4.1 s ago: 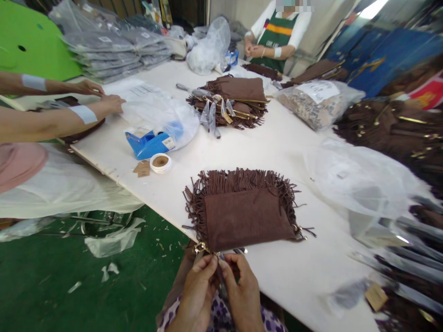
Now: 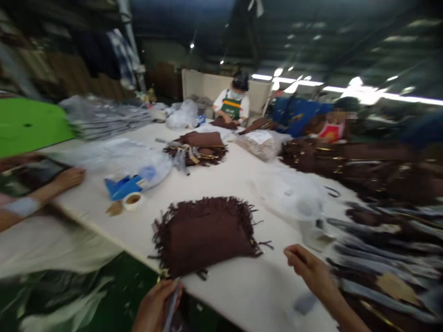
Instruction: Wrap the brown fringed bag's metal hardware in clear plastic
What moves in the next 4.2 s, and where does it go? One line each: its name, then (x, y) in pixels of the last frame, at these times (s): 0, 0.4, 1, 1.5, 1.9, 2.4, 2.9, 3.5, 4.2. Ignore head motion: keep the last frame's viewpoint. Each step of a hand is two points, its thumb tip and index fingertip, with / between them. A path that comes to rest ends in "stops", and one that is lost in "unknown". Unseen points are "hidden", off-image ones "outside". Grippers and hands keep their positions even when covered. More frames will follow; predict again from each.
brown fringed bag: (208, 236) (198, 243) (193, 246) (193, 243) (194, 244) (192, 245) (191, 245) stops
short clear plastic sleeve: (171, 309) (154, 324) outside (152, 331) (155, 331) (154, 326) (153, 328) (156, 322) (156, 326)
left hand: (176, 284)/(174, 285) (164, 296)/(163, 304) (157, 298)/(157, 305) (160, 300)/(162, 298) (161, 295)/(163, 303) (160, 295)/(163, 305) (156, 296)/(161, 302) stops
right hand: (282, 254)/(281, 256) (171, 297)/(166, 306) (166, 297)/(161, 308) (167, 296)/(163, 304) (169, 298)/(163, 305) (170, 295)/(156, 291) (172, 296)/(165, 289) (173, 296)/(168, 292) (173, 297)/(167, 294)

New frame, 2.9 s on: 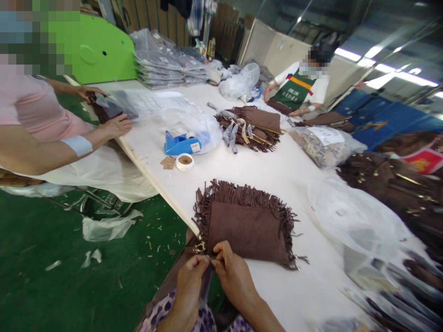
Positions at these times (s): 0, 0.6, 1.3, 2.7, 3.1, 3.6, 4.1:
short clear plastic sleeve: (206, 280) (208, 277) (208, 280) (211, 282) (212, 283) (213, 288) (211, 290)
left hand: (211, 257)/(212, 262) (210, 257)/(212, 263) (209, 257)/(212, 262) (211, 264)/(212, 265) (212, 267)/(217, 273) (214, 271)/(218, 270) (215, 272)/(217, 272)
right hand: (222, 263)/(216, 254) (222, 263)/(218, 257) (223, 264)/(217, 259) (214, 279)/(212, 268) (216, 279)/(213, 271) (219, 280)/(215, 281) (219, 283)/(214, 282)

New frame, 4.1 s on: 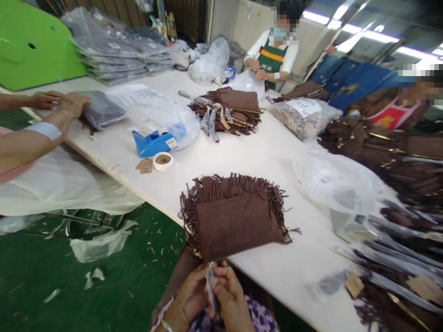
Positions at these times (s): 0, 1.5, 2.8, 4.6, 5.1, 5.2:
short clear plastic sleeve: (211, 285) (214, 290) (209, 276) (226, 218) stops
long clear plastic sleeve: hidden hidden hidden hidden (332, 195) (325, 201)
left hand: (213, 267)/(216, 266) (215, 265)/(220, 266) (218, 289)/(219, 297) unknown
right hand: (217, 277)/(213, 277) (219, 281)/(220, 278) (239, 245)/(236, 238) (281, 210)/(278, 210) (327, 203)/(328, 198) (320, 206)/(320, 203)

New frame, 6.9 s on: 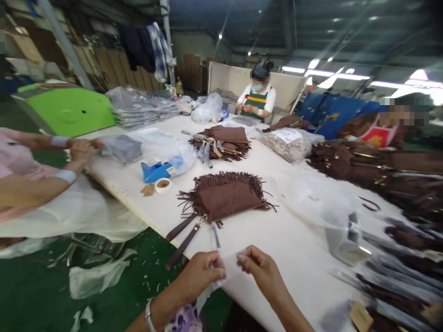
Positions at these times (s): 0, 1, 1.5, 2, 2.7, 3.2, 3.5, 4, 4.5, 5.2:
long clear plastic sleeve: (227, 269) (167, 298) (149, 310) outside (141, 306) (147, 296) (147, 295) (151, 290) (168, 275) (162, 267)
left hand: (223, 277)/(222, 277) (136, 321)/outside unknown
right hand: (240, 257)/(241, 264) (196, 268)/(197, 275) (186, 269)/(185, 278) (168, 284)/(171, 296) (167, 257)/(174, 267) (167, 260)/(173, 268) (166, 259)/(173, 268) (167, 261)/(175, 271) (172, 262)/(179, 273) (227, 213)/(223, 209)

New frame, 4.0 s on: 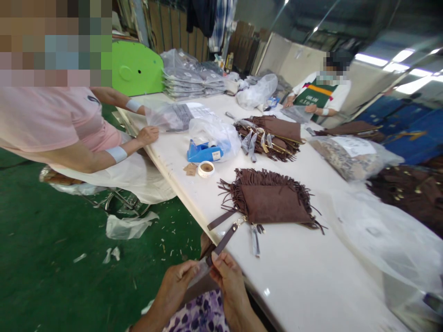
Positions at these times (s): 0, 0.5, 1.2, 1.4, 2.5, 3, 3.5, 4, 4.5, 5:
brown fringed bag: (274, 203) (276, 202) (277, 202) (284, 209) (303, 253) (300, 254) (302, 253) (303, 254) (303, 257) (300, 260)
long clear plastic sleeve: (196, 276) (210, 265) (206, 255) (210, 251) (221, 282) (214, 286) (229, 280) (232, 278) (242, 283) (236, 287)
left hand: (201, 266)/(204, 271) (211, 261)/(211, 261) (207, 252)/(203, 263) (212, 246)/(208, 255) (224, 279)/(223, 284) (212, 284)/(210, 291) (235, 272)/(232, 273) (233, 269)/(233, 271) (246, 270)/(242, 274) (239, 278)/(233, 283)
right hand: (215, 255)/(218, 264) (218, 256)/(220, 267) (276, 221)/(271, 215) (292, 223)/(285, 212) (266, 272)/(259, 251) (253, 270)/(245, 258) (253, 270)/(246, 259) (254, 268)/(247, 258) (255, 274)/(252, 256) (258, 281)/(252, 270)

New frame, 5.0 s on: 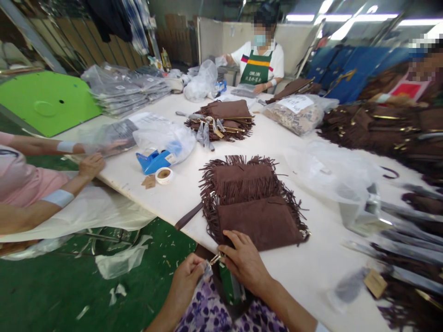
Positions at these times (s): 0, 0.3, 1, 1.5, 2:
long clear plastic sleeve: (207, 271) (209, 272) (218, 259) (221, 261) (214, 263)
left hand: (207, 262)/(206, 268) (208, 259)/(209, 267) (215, 249)/(217, 255) (220, 247)/(221, 253) (214, 276)/(215, 269)
right hand: (225, 257)/(219, 249) (225, 255)/(220, 251) (226, 266)/(220, 247) (225, 257)/(222, 252) (225, 253)/(220, 254)

